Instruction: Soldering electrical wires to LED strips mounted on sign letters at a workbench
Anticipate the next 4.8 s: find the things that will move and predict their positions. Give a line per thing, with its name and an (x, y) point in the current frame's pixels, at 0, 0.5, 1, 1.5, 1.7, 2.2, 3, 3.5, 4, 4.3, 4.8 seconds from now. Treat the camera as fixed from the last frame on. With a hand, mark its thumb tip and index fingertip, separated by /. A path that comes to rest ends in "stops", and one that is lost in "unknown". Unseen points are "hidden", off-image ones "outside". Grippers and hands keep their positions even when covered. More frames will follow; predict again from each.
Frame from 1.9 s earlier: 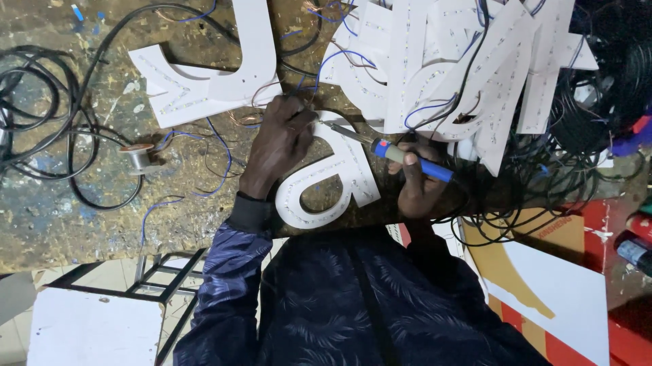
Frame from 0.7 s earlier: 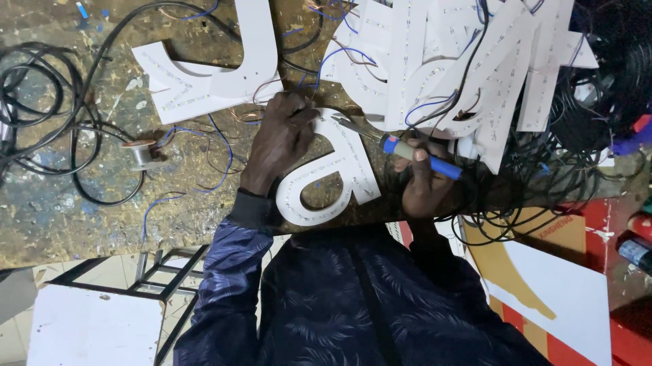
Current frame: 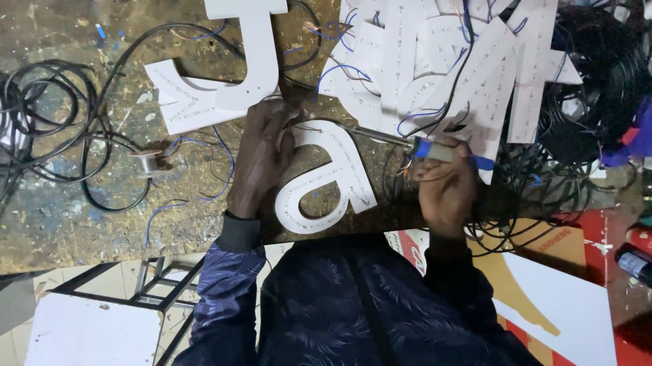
blue-handled soldering iron: (428, 149) (425, 150) (424, 156) (410, 161) (402, 165) (386, 160) stops
short blue wire: hidden hidden hidden (299, 128) (255, 143) (255, 134) stops
left hand: (289, 135)/(297, 116) (305, 102)/(297, 99) (273, 88)/(271, 66) (308, 131)/(313, 125) (310, 133)/(315, 125) (308, 145)/(308, 131) (312, 148)/(315, 133) (311, 146)/(314, 133) (311, 146)/(314, 135) (309, 146)/(314, 135) (308, 140)/(314, 134)
right hand: (459, 149)/(445, 146) (448, 161)/(450, 161) (452, 165)/(440, 158) (434, 166)/(433, 162) (424, 169)/(417, 162) (402, 163)/(399, 155) (403, 166)/(397, 155) (401, 164)/(394, 155) (398, 167)/(391, 156) (402, 165)/(394, 155) (406, 163)/(398, 155)

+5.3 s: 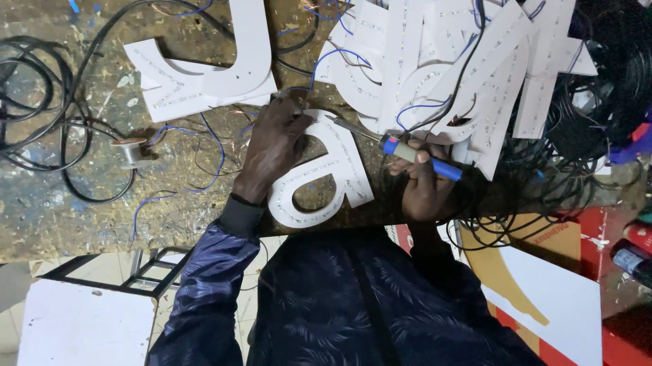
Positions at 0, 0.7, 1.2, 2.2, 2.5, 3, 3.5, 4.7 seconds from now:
blue-handled soldering iron: (397, 148) (404, 147) (364, 150) (342, 105) (442, 97) (558, 92) (605, 94) outside
white sign letter a: (324, 166) (322, 169) (318, 171) (291, 170) (339, 157) (346, 92) (368, 53) (479, 50)
short blue wire: (248, 128) (255, 123) outside stops
left hand: (304, 131)/(310, 124) (308, 141)/(314, 121) (283, 156)/(264, 121) (247, 161)/(218, 156) (269, 165)/(258, 160) (272, 118)/(282, 98) (308, 96)/(322, 94) (466, 49)/(448, 34)
right hand: (423, 153)/(414, 143) (430, 155)/(417, 143) (364, 190)/(353, 175) (308, 147)/(315, 138) (374, 139)/(400, 127) (493, 122)/(518, 109) (511, 114)/(553, 109) (634, 122)/outside

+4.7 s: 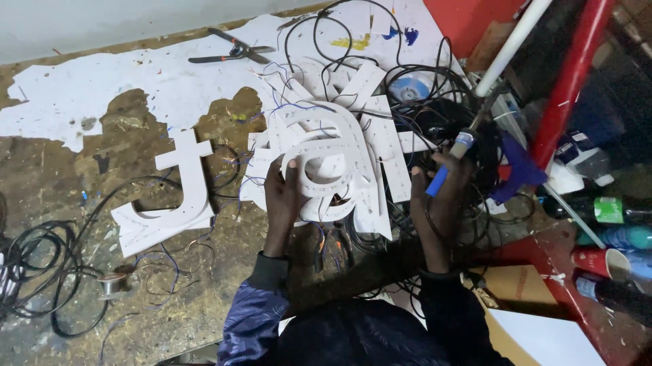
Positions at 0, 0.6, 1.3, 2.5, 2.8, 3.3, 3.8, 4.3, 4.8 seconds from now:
blue-handled soldering iron: (461, 145) (354, 186) (301, 232) (300, 271) (275, 291) (278, 252) (280, 239) (298, 222) (300, 244)
white sign letter t: (192, 178) (192, 178) (188, 172) (256, 259) (254, 263) (261, 253) stops
spool of solder wire: (113, 286) (113, 286) (113, 286) (113, 286) (113, 286) (113, 286) (113, 286) (147, 269) (163, 262)
left hand: (290, 156)/(291, 150) (286, 215)/(287, 207) (201, 201)/(177, 194) (267, 299)/(253, 291) (237, 301)/(235, 302) (187, 265)/(187, 266) (193, 275)/(192, 263) (222, 248)/(223, 241) (238, 250)/(234, 245)
right hand: (418, 168)/(433, 157) (337, 223)/(343, 215) (298, 261)/(300, 258) (306, 300)/(303, 283) (285, 312)/(280, 296) (296, 257)/(291, 252) (300, 240)/(293, 236) (310, 226)/(313, 228) (313, 235)/(310, 238)

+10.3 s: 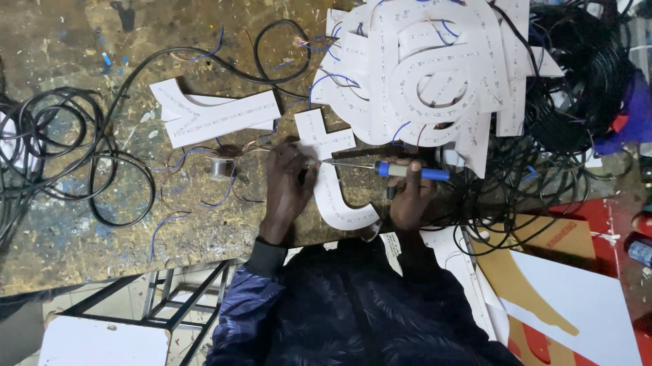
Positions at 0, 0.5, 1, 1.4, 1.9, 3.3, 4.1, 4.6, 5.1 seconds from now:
blue-handled soldering iron: (390, 169) (401, 166) (392, 158) (371, 161) (369, 166) (330, 172) (326, 168) (351, 177) (346, 181)
white sign letter t: (325, 171) (325, 171) (325, 171) (325, 171) (325, 171) (312, 179) (302, 184) (313, 181) (310, 182)
spool of solder wire: (222, 168) (214, 167) (183, 188) (168, 191) (174, 193) stops
short brown wire: hidden hidden (265, 162) (265, 162) (261, 161) hidden (247, 173) (244, 164) (241, 166)
left hand: (318, 168)/(313, 163) (307, 165)/(305, 162) (229, 169)/(236, 160) (194, 162)/(198, 161) (246, 200)/(250, 192) (291, 195)/(288, 185) (255, 182)/(255, 180) (276, 187)/(280, 180) (277, 183)/(279, 177)
right hand: (416, 163)/(400, 161) (423, 163)/(411, 162) (409, 157)/(409, 158) (394, 168)/(386, 157) (388, 174)/(381, 162) (325, 196)/(322, 186) (335, 189)/(329, 165) (364, 197)/(357, 176) (360, 196)/(352, 178)

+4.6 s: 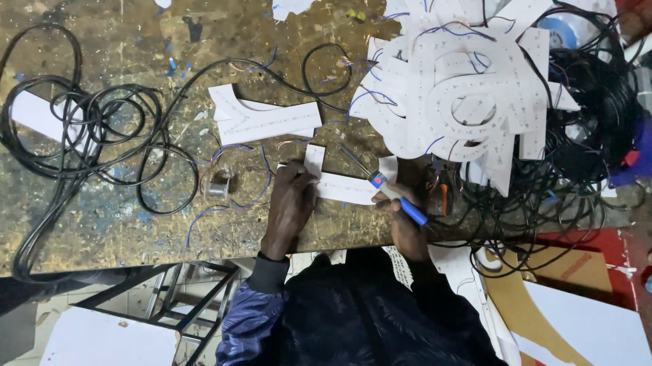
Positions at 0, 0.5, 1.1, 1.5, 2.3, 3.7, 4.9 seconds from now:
blue-handled soldering iron: (383, 185) (379, 187) (381, 191) (395, 192) (387, 197) (389, 198) (401, 189)
short brown wire: (285, 165) (283, 166) (315, 179) (321, 181) stops
right hand: (396, 204)/(387, 185) (393, 202)/(384, 186) (394, 205)/(388, 189) (416, 197)/(412, 187) (406, 199)/(402, 190) (407, 201)/(404, 192) (424, 189)/(408, 181)

